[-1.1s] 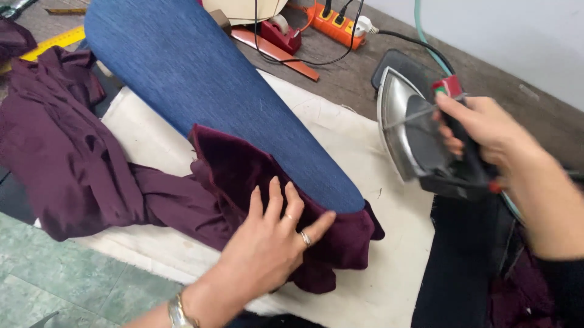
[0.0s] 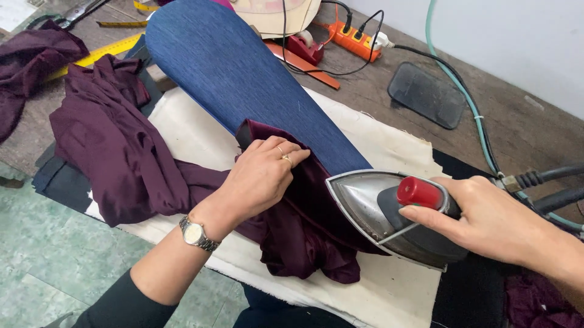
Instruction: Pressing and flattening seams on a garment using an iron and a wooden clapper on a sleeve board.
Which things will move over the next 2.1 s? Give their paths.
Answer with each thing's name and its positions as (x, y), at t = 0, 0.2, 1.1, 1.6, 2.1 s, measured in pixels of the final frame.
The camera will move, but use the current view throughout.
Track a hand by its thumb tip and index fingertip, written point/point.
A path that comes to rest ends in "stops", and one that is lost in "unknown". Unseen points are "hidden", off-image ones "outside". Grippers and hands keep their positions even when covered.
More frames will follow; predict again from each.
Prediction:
steam iron with red button: (401, 217) (383, 207) (372, 201) (371, 201) (398, 219)
wooden clapper: (160, 77) (160, 77) hidden hidden (126, 81)
left hand: (288, 168)/(309, 152) (280, 163)/(307, 147) (186, 77)/(182, 65) (173, 76)/(160, 62) (113, 85)/(121, 112)
right hand: (405, 212)/(413, 207) (381, 205)/(393, 199) (381, 202)/(403, 201) (379, 202)/(397, 195) (403, 220)/(439, 226)

